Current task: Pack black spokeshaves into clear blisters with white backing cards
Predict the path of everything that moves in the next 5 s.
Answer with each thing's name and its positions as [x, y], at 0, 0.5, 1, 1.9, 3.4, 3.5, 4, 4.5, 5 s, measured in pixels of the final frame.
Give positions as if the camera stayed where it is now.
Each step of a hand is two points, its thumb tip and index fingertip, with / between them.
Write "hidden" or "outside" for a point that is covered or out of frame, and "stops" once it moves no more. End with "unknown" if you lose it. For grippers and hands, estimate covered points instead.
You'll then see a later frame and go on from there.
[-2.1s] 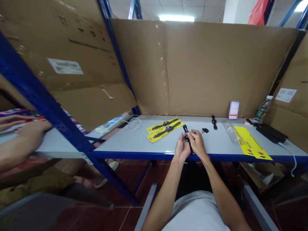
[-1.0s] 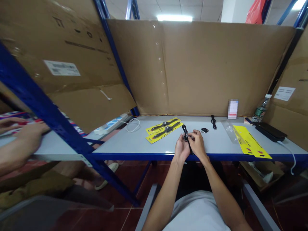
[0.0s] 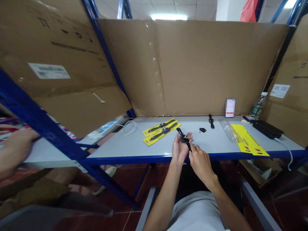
black spokeshave: [185, 139] [189, 137] [201, 129] [217, 126] stops
square steel blade: hidden [190, 135] [191, 132] [197, 134] stops
black cap iron: hidden [186, 139] [188, 138] [192, 134] hidden hidden hidden [193, 133] [193, 133]
left hand: [178, 134]/[183, 133] [179, 134]/[185, 132] [178, 135]/[185, 131] [189, 128]/[186, 124] [193, 128]/[195, 127] [191, 126]/[194, 126] [195, 126]/[194, 130] [194, 123]/[192, 130] [194, 125]/[194, 127]
right hand: [191, 152]/[189, 143] [194, 146]/[192, 147] [204, 136]/[204, 138] [222, 132]/[223, 132] [218, 147]/[216, 148] stops

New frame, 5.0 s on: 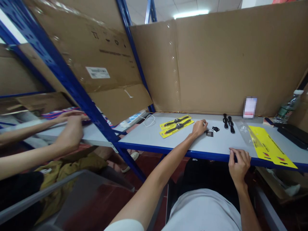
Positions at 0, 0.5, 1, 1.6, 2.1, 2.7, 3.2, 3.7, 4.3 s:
black spokeshave: [178, 126] [178, 126] [178, 126] [178, 126] [178, 126] [178, 126] [179, 125] [182, 126] [182, 110]
yellow and white backing card: [177, 127] [177, 127] [177, 127] [177, 127] [177, 127] [177, 127] [178, 127] [179, 129] [183, 111]
clear plastic blister: [178, 126] [178, 126] [178, 126] [178, 126] [178, 126] [178, 126] [179, 126] [180, 127] [182, 111]
black cap iron: [216, 129] [216, 129] [210, 128] hidden hidden [204, 127] stops
left hand: [207, 123]/[207, 125] [218, 136]/[219, 130] [209, 128]/[210, 127] [206, 127]/[209, 126] [210, 127]/[209, 126] [182, 128]/[179, 123] [183, 127]/[177, 124] [187, 127]/[178, 123] [180, 102]/[187, 109]
right hand: [232, 151]/[229, 150] [232, 151]/[229, 150] [232, 151]/[229, 150] [232, 151]/[229, 150] [214, 128]/[213, 129] [213, 120]/[212, 122] [210, 122]/[209, 123] stops

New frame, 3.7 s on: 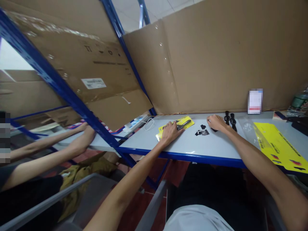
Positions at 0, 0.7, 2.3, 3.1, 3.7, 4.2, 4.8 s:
black spokeshave: [179, 128] [178, 111] hidden hidden hidden hidden [173, 118]
yellow and white backing card: [177, 130] [179, 112] [190, 117] [185, 117] [183, 118] [184, 119] [185, 122]
clear plastic blister: [178, 129] [178, 112] [190, 117] [186, 118] [184, 118] [179, 117] [173, 117]
left hand: [184, 128]/[176, 125] [175, 102]/[183, 109] [187, 111]/[194, 111] unknown
right hand: [210, 121]/[209, 123] [209, 120]/[208, 121] [191, 127]/[192, 127] [193, 123]/[195, 124] [191, 124]/[192, 125] [194, 118]/[197, 120] [195, 126]/[199, 128]

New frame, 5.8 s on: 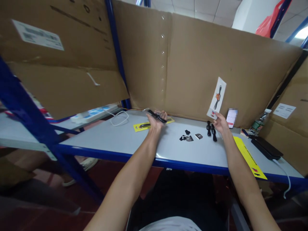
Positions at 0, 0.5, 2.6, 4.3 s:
black spokeshave: [156, 116] [159, 117] [164, 117] hidden
yellow and white backing card: [217, 98] [219, 106] [243, 146] [243, 146]
clear plastic blister: [155, 115] [157, 115] [161, 116] [184, 119]
left hand: [145, 114]/[156, 113] [148, 114]/[159, 113] [155, 113]/[166, 113] [185, 114]/[186, 116]

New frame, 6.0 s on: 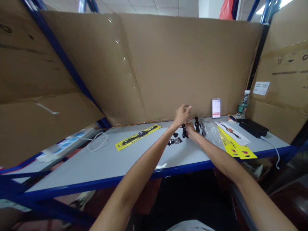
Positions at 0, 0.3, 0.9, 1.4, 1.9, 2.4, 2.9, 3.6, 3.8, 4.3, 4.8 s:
black spokeshave: [184, 128] [184, 126] [181, 126] [178, 124] stops
left hand: [191, 108]/[190, 107] [164, 117]/[166, 119] [177, 122]/[180, 127] [179, 122]/[179, 130] [177, 121]/[178, 129] [175, 126]/[175, 126] [175, 130]/[176, 126] [176, 125]/[178, 128] [177, 125]/[179, 130] stops
right hand: [182, 120]/[181, 123] [181, 123]/[181, 125] [180, 119]/[182, 123] [177, 120]/[180, 122] [181, 117]/[183, 123] [174, 119]/[176, 127] [176, 121]/[176, 125] [178, 124]/[177, 122] [179, 125]/[176, 126] stops

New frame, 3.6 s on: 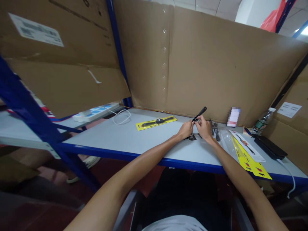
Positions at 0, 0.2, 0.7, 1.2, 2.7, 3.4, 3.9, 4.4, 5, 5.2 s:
black spokeshave: [195, 119] [195, 120] [195, 120] [195, 120] [195, 120] [194, 120] [194, 120] [195, 120] [197, 124] [196, 125]

